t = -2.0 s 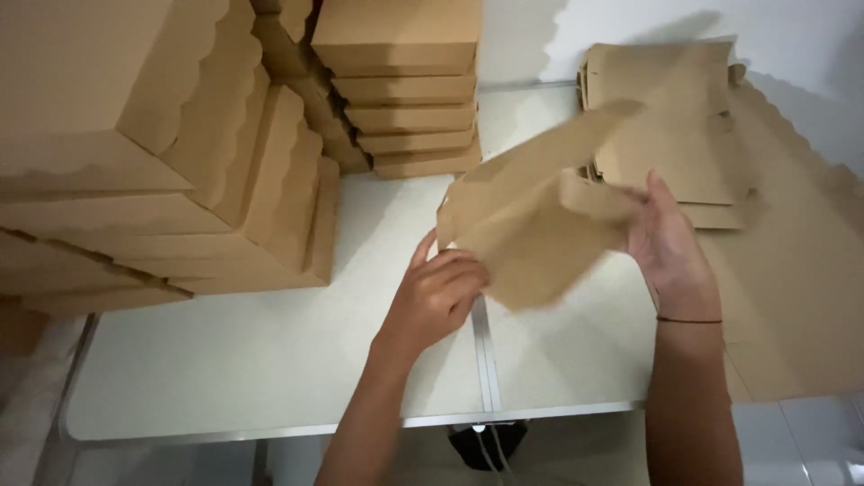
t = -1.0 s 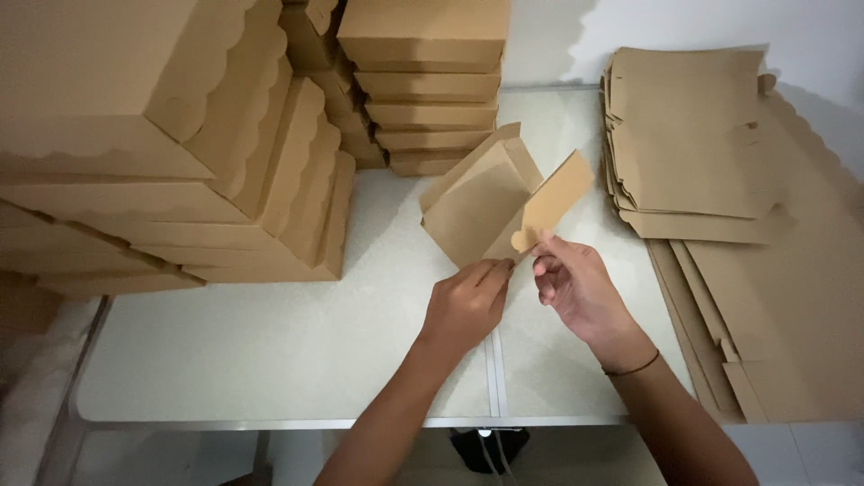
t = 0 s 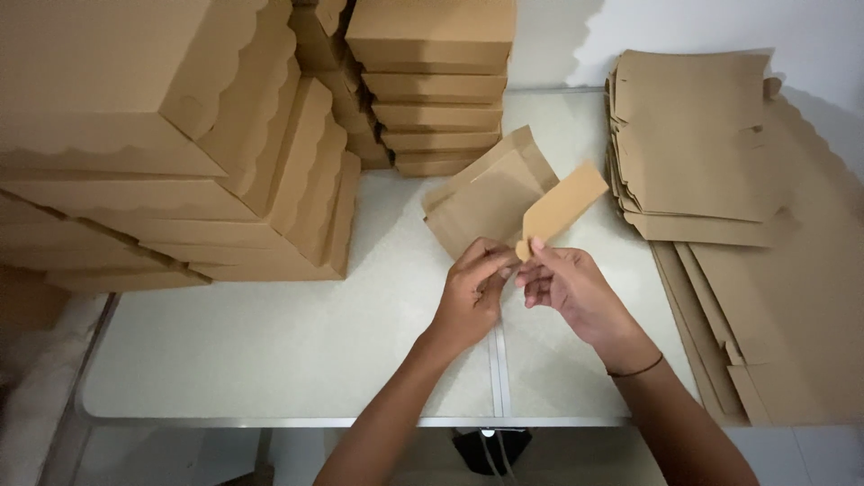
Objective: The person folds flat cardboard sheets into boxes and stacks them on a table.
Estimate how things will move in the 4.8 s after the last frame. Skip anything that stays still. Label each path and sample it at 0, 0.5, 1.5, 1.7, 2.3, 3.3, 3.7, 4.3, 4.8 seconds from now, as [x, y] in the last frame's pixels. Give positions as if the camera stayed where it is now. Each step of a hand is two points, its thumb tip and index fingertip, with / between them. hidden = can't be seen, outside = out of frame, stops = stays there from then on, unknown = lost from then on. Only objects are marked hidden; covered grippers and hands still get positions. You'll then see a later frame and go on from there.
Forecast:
small brown cardboard box: [508, 205] [509, 207] [508, 214] [508, 209] [502, 224] [495, 231] [489, 232] [482, 233] [479, 232]
left hand: [503, 265]/[526, 260] [501, 262]/[519, 257] [507, 265]/[511, 244] [505, 264]/[512, 241] [510, 259]/[506, 252] [508, 260]/[499, 258] [516, 265]/[507, 264] [513, 267]/[505, 259] [506, 262]/[501, 250]
right hand: [533, 238]/[520, 271] [535, 242]/[518, 266] [522, 255]/[521, 270] [519, 253]/[519, 268] [535, 264]/[539, 270] [531, 252]/[540, 253] [534, 250]/[542, 253] [532, 251]/[537, 258] [531, 255]/[537, 263]

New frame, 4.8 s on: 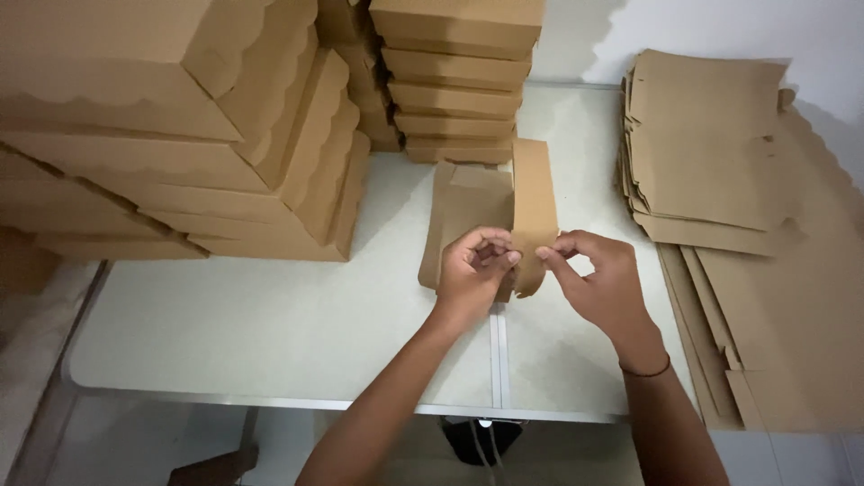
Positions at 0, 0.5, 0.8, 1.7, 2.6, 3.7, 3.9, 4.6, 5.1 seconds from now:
small brown cardboard box: [491, 223] [493, 223] [486, 230] [448, 215] [465, 211] [470, 218] [516, 203] [580, 270] [569, 228]
left hand: [517, 255]/[511, 242] [520, 255]/[520, 250] [518, 256]/[518, 253] [499, 237]/[495, 231] [507, 246]/[503, 247] [528, 257]/[517, 271] [530, 272]/[533, 293] [514, 335]/[499, 347] [579, 206]/[569, 214]
right hand: [544, 249]/[550, 257] [558, 234]/[554, 217] [538, 246]/[537, 229] [515, 259]/[511, 243] [532, 242]/[535, 243] [544, 247]/[559, 235] [643, 212]/[615, 200] [644, 216]/[639, 185] [643, 188]/[631, 174]

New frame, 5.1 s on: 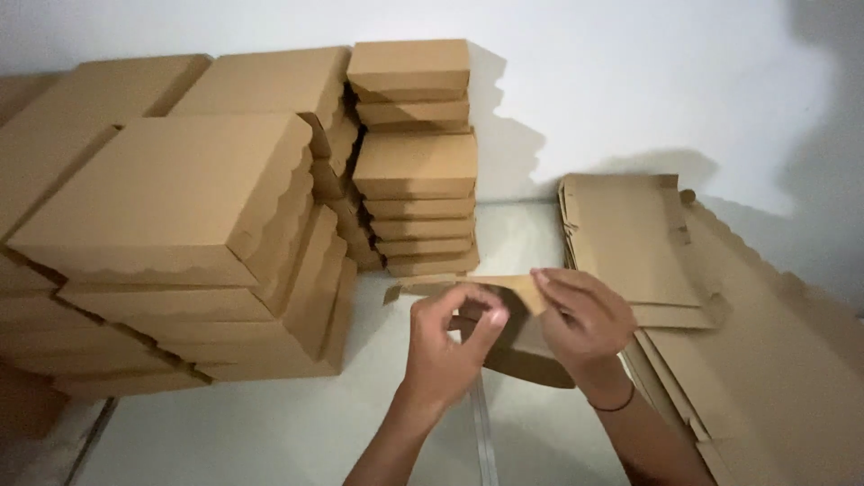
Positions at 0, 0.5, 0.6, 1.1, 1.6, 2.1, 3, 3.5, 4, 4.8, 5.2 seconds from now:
small brown cardboard box: [502, 321] [491, 291] [479, 285] [459, 238] [455, 250] [444, 258] [444, 284] [504, 286] [519, 251] [519, 238] [511, 238]
left hand: [500, 305]/[499, 311] [450, 238]/[459, 250] [454, 233]/[464, 243] [477, 222]/[476, 229] [476, 229]/[475, 235] [473, 230]/[474, 229] [498, 247]/[499, 270] [525, 275]/[528, 262] [437, 212]/[442, 204] [463, 220]/[467, 225] [465, 216]/[470, 222]
right hand: [554, 286]/[539, 277] [482, 243]/[482, 239] [489, 234]/[485, 231] [486, 226]/[483, 221] [490, 237]/[481, 228] [490, 239]/[487, 235] [503, 248]/[499, 220] [573, 209]/[554, 166] [591, 183]/[584, 152] [479, 226]/[486, 233] [486, 226]/[485, 242]

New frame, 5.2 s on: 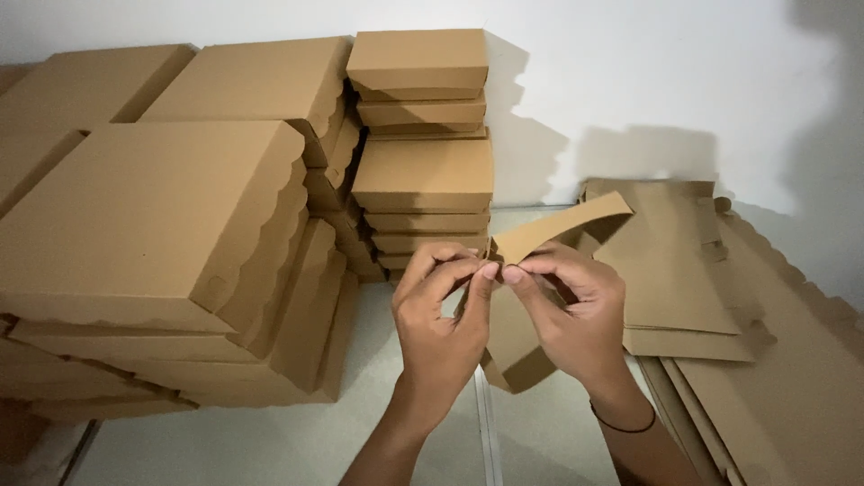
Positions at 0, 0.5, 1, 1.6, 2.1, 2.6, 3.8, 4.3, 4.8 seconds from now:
small brown cardboard box: [543, 286] [535, 289] [558, 279] [563, 295] [516, 322] [499, 412] [515, 443] [507, 450] [507, 445]
left hand: [488, 260]/[493, 267] [490, 263]/[491, 273] [520, 287]/[497, 267] [486, 275]/[477, 251] [418, 283]/[435, 243] [429, 426]/[448, 394] outside/[472, 484] outside/[486, 485] outside
right hand: [511, 266]/[510, 285] [524, 263]/[519, 288] [513, 275]/[513, 275] [502, 264]/[496, 274] [579, 336]/[590, 285] [568, 400]/[550, 363] outside/[512, 449] outside/[522, 447] outside/[495, 460]

